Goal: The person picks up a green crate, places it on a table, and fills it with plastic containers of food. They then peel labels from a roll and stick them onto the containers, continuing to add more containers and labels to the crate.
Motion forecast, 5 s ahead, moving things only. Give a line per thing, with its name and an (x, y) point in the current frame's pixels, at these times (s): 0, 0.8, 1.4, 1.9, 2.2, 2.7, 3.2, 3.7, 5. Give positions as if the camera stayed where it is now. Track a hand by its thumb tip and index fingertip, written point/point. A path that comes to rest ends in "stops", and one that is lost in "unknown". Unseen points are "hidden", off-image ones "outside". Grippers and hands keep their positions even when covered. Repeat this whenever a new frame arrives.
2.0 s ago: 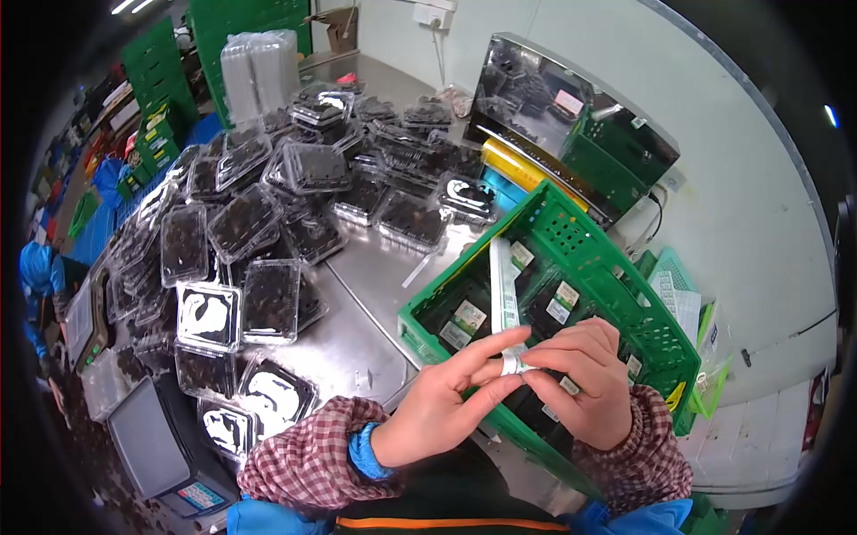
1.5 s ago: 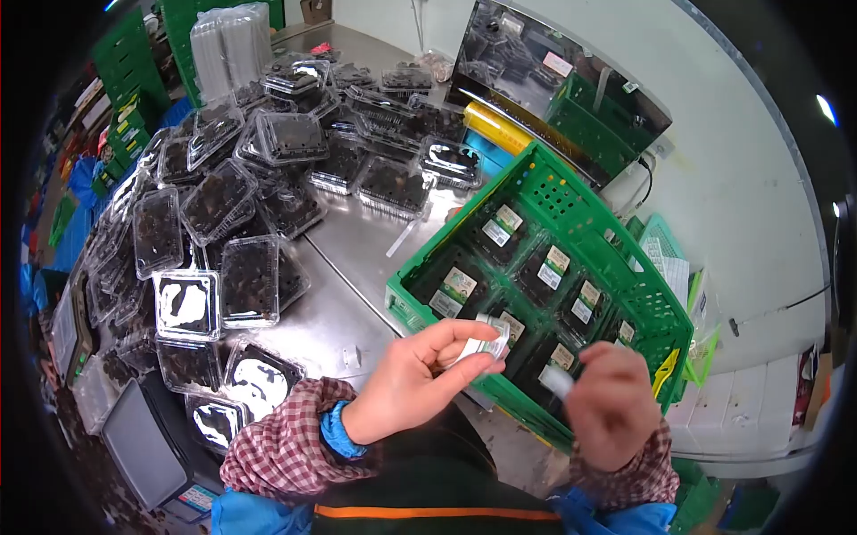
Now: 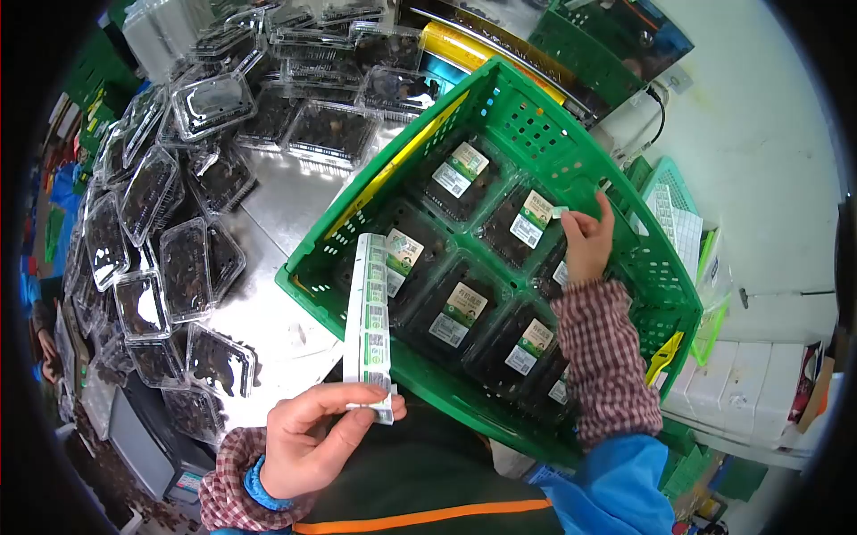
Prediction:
narrow strip of small green stickers: (370, 328) (434, 400) (493, 422) (524, 421) (534, 396) (497, 353) (531, 340) (564, 370) (538, 465)
left hand: (365, 418)/(377, 395) (420, 433)/(434, 400) (504, 457)/(509, 434) (507, 453)/(526, 427) (510, 458)/(521, 434) (469, 418)/(486, 379) (521, 389)/(534, 356) (565, 394)/(562, 377) (520, 498)/(534, 461)
right hand: (560, 217)/(593, 197) (483, 404)/(478, 375) (534, 460)/(540, 457) (537, 452)/(560, 417) (527, 456)/(544, 431) (549, 328)/(571, 309) (590, 311)/(595, 284) (647, 370)/(652, 362) (577, 375)/(584, 375)

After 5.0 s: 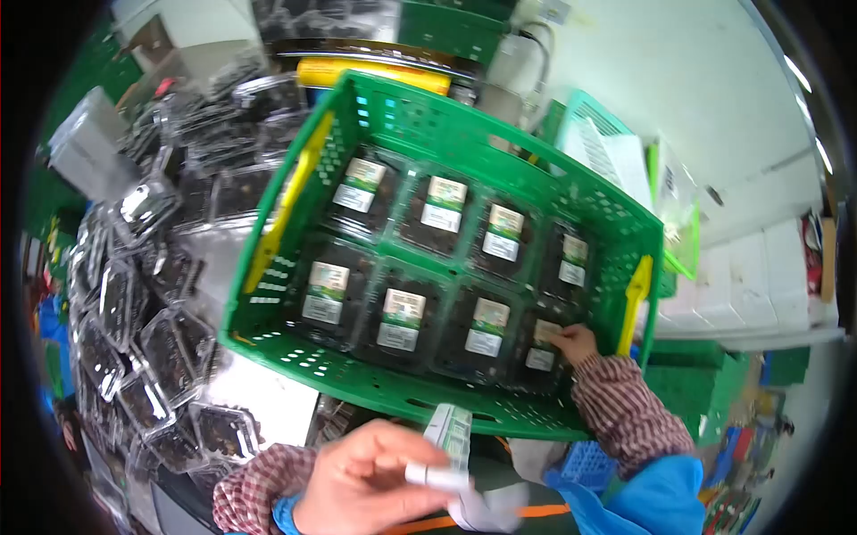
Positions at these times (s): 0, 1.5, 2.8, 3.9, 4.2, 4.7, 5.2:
clear clamshell of dark food: hidden (208, 258) hidden hidden (366, 178) stops
clear clamshell of dark food: hidden hidden (159, 422) (296, 277) (330, 282) (321, 286) (321, 286)
clear clamshell of dark food: hidden hidden (222, 246) (330, 334) (486, 347) (473, 338) hidden
left hand: (439, 490)/(438, 449) (120, 286)/(122, 278) (123, 432)/(125, 421) (191, 264)/(242, 242) (302, 260)/(303, 257) (153, 325)/(131, 292) (176, 444)/(166, 461)
right hand: (553, 337)/(562, 334) (472, 220)/(456, 198) (245, 224)/(259, 203) (436, 272)/(396, 268) (527, 336)/(500, 333) (513, 343)/(534, 298) (226, 431)/(225, 399)

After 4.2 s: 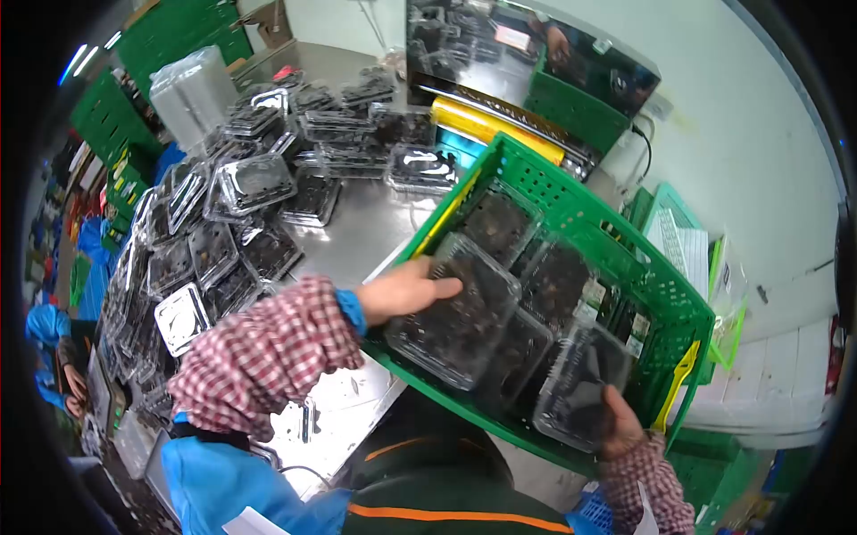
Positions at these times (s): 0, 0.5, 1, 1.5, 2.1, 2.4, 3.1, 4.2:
clear clamshell of dark food: (583, 385) (557, 382) hidden hidden (567, 406) stops
clear clamshell of dark food: hidden hidden (243, 403) (189, 349) (602, 317) stops
clear clamshell of dark food: hidden hidden (266, 418) (554, 347) (657, 320) (650, 341) hidden hidden
clear clamshell of dark food: hidden hidden (244, 461) (244, 461) hidden hidden (298, 383) (603, 442)
clear clamshell of dark food: hidden hidden (263, 326) (263, 326) (263, 326) (263, 326) (259, 329) (303, 388)
left hand: (456, 288)/(444, 284) (293, 302)/(275, 263) (211, 407)/(190, 418) (149, 373)/(155, 358) (594, 349)/(589, 270) (243, 390)/(206, 386) (305, 390)/(279, 379) (305, 511)/(302, 515)
right hand: (605, 385)/(582, 380) (582, 393)/(605, 360) (279, 414)/(289, 384) (578, 354)/(585, 300) (690, 307)/(675, 288) (673, 327)/(681, 313) (267, 323)/(296, 305) (618, 414)/(616, 398)

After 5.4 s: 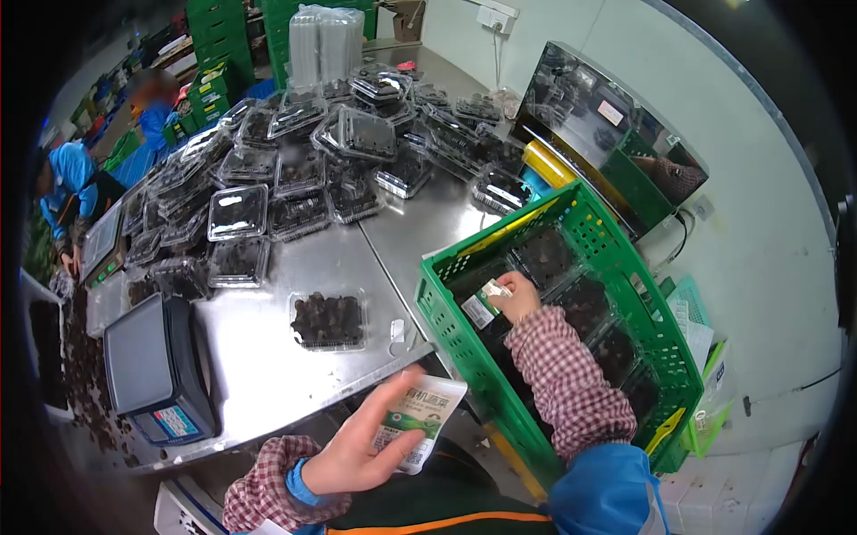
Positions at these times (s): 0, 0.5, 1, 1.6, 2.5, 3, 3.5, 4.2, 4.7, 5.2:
strip of large product labels: (418, 421) (474, 369) (523, 306) (541, 354) (518, 402) (514, 402) (510, 413) (564, 404) (555, 416) (585, 415)
green and white product label: hidden hidden hidden hidden hidden (537, 352) (533, 361) (529, 368) stops
green and white product label: hidden hidden hidden hidden hidden hidden hidden hidden (645, 363) (566, 413)
left hand: (419, 433)/(416, 374) (474, 371)/(468, 362) (510, 327)/(522, 273) (547, 367)/(536, 301) (533, 411)/(513, 403) (516, 417)/(497, 351) (511, 420)/(511, 401) (554, 401)/(572, 363) (537, 436)/(529, 422) (576, 427)/(579, 393)
right hand: (489, 299)/(498, 281) (512, 353)/(503, 322) (564, 252)/(582, 215) (594, 299)/(599, 285) (548, 396)/(544, 382) (568, 352)/(572, 319) (543, 406)/(527, 403) (597, 399)/(606, 363) (658, 369)/(659, 355) (607, 416)/(625, 372)

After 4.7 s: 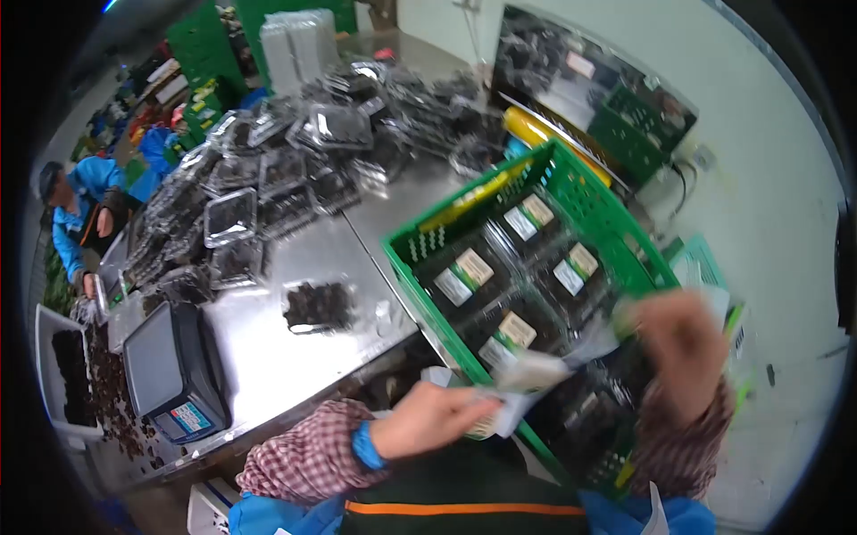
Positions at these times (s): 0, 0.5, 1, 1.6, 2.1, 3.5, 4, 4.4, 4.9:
strip of large product labels: (512, 395) (537, 396) (529, 389) (564, 419) (601, 472) hidden hidden hidden hidden
folded strip of small stickers: hidden hidden hidden hidden hidden (363, 440) (444, 395) (426, 338) (389, 253)
green and white product label: (603, 334) (556, 390) (556, 390) (556, 390) (556, 390) hidden hidden hidden hidden
green and white product label: hidden hidden hidden (673, 370) (651, 359) stops
left hand: (488, 416)/(484, 401) (523, 409)/(531, 369) (538, 406)/(541, 336) (556, 441)/(566, 405) (589, 485)/(585, 470) (330, 452)/(327, 408) (433, 382)/(442, 341) (421, 339)/(423, 329) (383, 258)/(401, 248)
right hand: (624, 341)/(624, 324) (580, 396)/(600, 344) (620, 325)/(631, 304) (680, 360)/(682, 348) (645, 465)/(645, 453) (423, 449)/(422, 451) (458, 386)/(455, 362) (468, 289)/(467, 278) (455, 232)/(474, 203)

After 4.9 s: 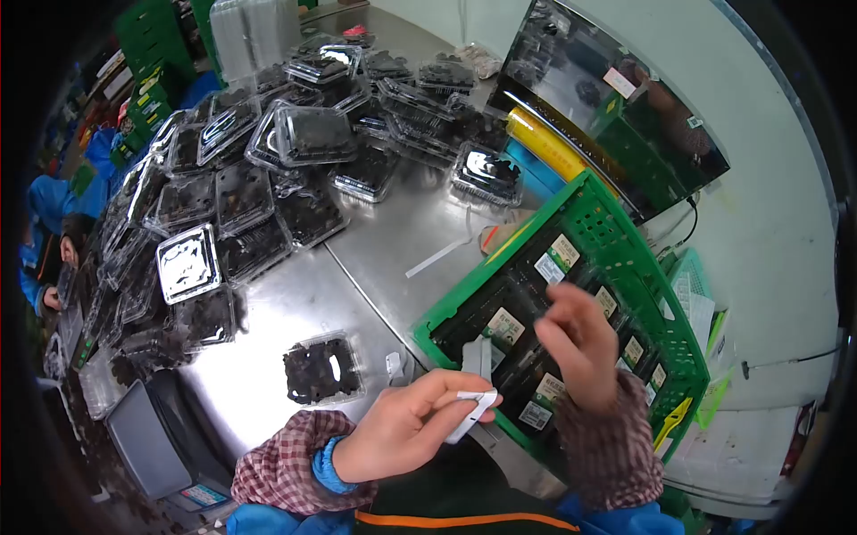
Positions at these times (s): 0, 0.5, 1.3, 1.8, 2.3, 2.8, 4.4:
folded strip of small stickers: (471, 399) (499, 406) (522, 360) (591, 382) (579, 407) (616, 426) (736, 319)
left hand: (468, 410)/(483, 387) (524, 400)/(500, 394) (530, 371)/(533, 345) (581, 392)/(581, 380) (581, 419)/(573, 412) (611, 438)/(608, 422) (573, 437)/(582, 430)
right hand: (527, 339)/(546, 299) (546, 381)/(545, 370) (581, 249)/(581, 248) (612, 389)/(614, 370) (636, 330)/(633, 329) (644, 442)/(645, 424) (732, 332)/(729, 328)

